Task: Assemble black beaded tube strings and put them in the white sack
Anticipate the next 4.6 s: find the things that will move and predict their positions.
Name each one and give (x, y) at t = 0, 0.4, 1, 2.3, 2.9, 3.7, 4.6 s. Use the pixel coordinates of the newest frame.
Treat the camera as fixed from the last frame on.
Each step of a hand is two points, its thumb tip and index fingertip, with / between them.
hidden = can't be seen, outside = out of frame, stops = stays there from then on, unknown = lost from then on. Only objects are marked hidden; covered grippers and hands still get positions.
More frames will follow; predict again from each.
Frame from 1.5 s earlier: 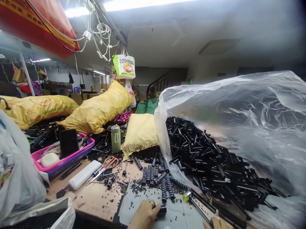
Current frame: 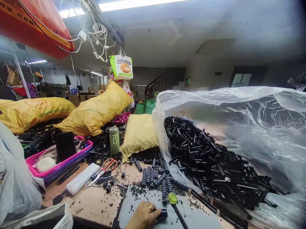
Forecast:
small hammer with yellow-green head: hidden hidden hidden (160, 226) outside outside outside
black beaded tube 1: (160, 214) (158, 214) (156, 213) (148, 214) (55, 205) hidden hidden
black beaded tube 2: hidden hidden hidden hidden hidden (136, 165) (143, 204)

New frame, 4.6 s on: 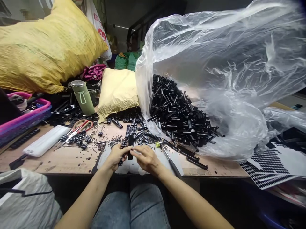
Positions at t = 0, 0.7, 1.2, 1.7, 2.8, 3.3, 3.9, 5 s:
small hammer with yellow-green head: (169, 160) (169, 160) (169, 160) (167, 159) (162, 166) (174, 164) stops
black beaded tube 2: (120, 156) (124, 161) (127, 162) (133, 157) (103, 151) hidden hidden hidden
black beaded tube 3: hidden hidden hidden hidden hidden (116, 125) (117, 136) (118, 161)
black plastic channel strip 1: (131, 147) (129, 160) (130, 160) (136, 157) hidden hidden hidden hidden
black plastic channel strip 2: hidden hidden hidden hidden hidden hidden (158, 123) (147, 155)
left hand: (134, 147)/(129, 150) (126, 145)/(131, 144) (132, 149)/(135, 147) (129, 161)/(136, 155) (93, 161)/(102, 148) (126, 131)/(124, 126) (123, 136)/(123, 136) (112, 167)/(114, 160)
right hand: (134, 160)/(128, 151) (121, 187)/(131, 143) (126, 174)/(133, 145) (171, 161)/(173, 164) (168, 163)/(169, 172) (175, 160)/(176, 160) (160, 127)/(159, 128) (142, 166)/(151, 142)

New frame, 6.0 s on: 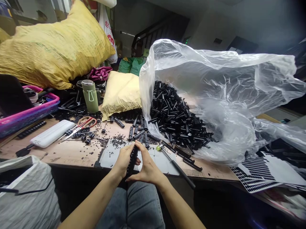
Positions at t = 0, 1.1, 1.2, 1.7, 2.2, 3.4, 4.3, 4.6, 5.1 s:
small hammer with yellow-green head: (175, 165) (173, 160) (174, 163) (141, 169) (167, 161) (175, 166) stops
black beaded tube 3: (131, 162) (140, 156) (140, 156) (132, 160) (20, 160) hidden hidden hidden hidden
black beaded tube 4: hidden hidden hidden hidden hidden (128, 138) (129, 156) (129, 157) (129, 159)
black plastic channel strip 2: (134, 160) (143, 157) (143, 157) hidden hidden hidden hidden hidden hidden
black plastic channel strip 3: hidden hidden hidden hidden hidden (135, 139) (132, 156) stops
left hand: (136, 143)/(139, 147) (134, 160)/(142, 155) (134, 159)/(142, 155) (148, 173)/(147, 157) (57, 155)/(57, 144) (136, 134)/(133, 137) (134, 142)/(136, 142) (133, 144)/(135, 142) (134, 144)/(137, 148)
right hand: (129, 181)/(136, 144) (175, 168)/(174, 172) (173, 171)/(169, 175) (150, 178)/(148, 183) (169, 167)/(169, 172) (135, 148)/(136, 148) (123, 176)/(135, 140) (123, 177)/(134, 141) (125, 177)/(136, 143)

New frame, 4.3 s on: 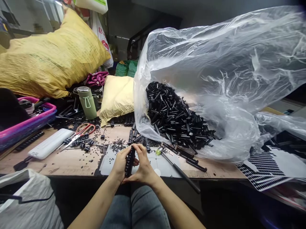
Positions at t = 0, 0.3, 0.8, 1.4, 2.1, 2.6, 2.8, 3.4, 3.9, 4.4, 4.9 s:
small hammer with yellow-green head: (177, 169) (177, 169) (177, 169) (177, 169) (154, 160) (146, 161) (156, 158) (170, 163) stops
black beaded tube 4: (129, 162) (128, 163) (129, 165) (135, 159) (126, 162) (131, 157) (38, 172) hidden hidden hidden hidden
black beaded tube 5: hidden hidden hidden hidden hidden hidden hidden (133, 127) (122, 138) (130, 148) (126, 156)
black plastic channel strip 3: (132, 162) (131, 162) (132, 163) (138, 158) hidden hidden hidden hidden hidden hidden hidden
black plastic channel strip 4: hidden hidden hidden hidden hidden hidden hidden hidden (159, 130) (138, 153) (143, 166)
left hand: (133, 147)/(136, 147) (132, 149)/(134, 146) (133, 149)/(136, 153) (131, 165)/(138, 157) (140, 170)/(138, 156) (130, 160)/(135, 153) (57, 173)/(66, 159) (135, 132)/(133, 130) (128, 138)/(127, 133) (138, 148)/(136, 147) (123, 163)/(123, 156)
right hand: (123, 184)/(134, 145) (123, 185)/(133, 146) (125, 184)/(135, 147) (153, 169)/(158, 156) (157, 170)/(154, 179) (149, 169)/(149, 177) (160, 164)/(162, 169) (170, 148)/(169, 147) (160, 131)/(159, 132) (136, 168)/(138, 136) (141, 183)/(144, 152)

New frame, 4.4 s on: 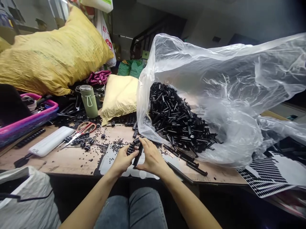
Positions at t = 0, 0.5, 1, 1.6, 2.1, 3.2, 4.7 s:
black beaded tube 5: (131, 149) (126, 157) (127, 159) (124, 149) (121, 154) (102, 154) (123, 168)
black plastic channel strip 4: (138, 155) (143, 169) (148, 169) (145, 169) (137, 166) (124, 165) (127, 167)
short black bead segment 1: hidden (103, 137) (106, 143) (125, 146) (122, 145) (106, 147) hidden
left hand: (138, 150)/(137, 149) (122, 164)/(123, 156) (114, 147)/(111, 143) (127, 148)/(127, 145) (121, 143)/(125, 141) (104, 152)/(106, 147) (127, 153)/(130, 150)
right hand: (136, 169)/(139, 138) (140, 185)/(144, 154) (144, 184)/(149, 156) (142, 184)/(148, 155) (137, 181)/(141, 151) (106, 147)/(106, 145) (121, 193)/(131, 148)

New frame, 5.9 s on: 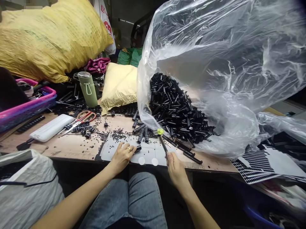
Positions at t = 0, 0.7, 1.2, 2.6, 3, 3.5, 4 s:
small hammer with yellow-green head: (165, 149) (136, 161) (163, 150) (172, 153) stops
black beaded tube 5: (134, 149) (126, 152) (6, 154) hidden hidden hidden hidden
black beaded tube 6: hidden hidden hidden (104, 145) (113, 141) (89, 140) (99, 140)
short black bead segment 2: hidden hidden hidden hidden hidden (97, 109) (105, 130)
left hand: (131, 152)/(138, 148) (141, 157)/(141, 145) (30, 149)/(20, 141) (101, 139)/(102, 143) (114, 143)/(116, 141) (93, 136)/(95, 136) (104, 138)/(104, 132)
right hand: (167, 156)/(164, 161) (141, 166)/(141, 172) (167, 156)/(170, 160) (119, 125)/(117, 127) (95, 118)/(95, 120) (99, 116)/(96, 117) (104, 125)/(106, 129)

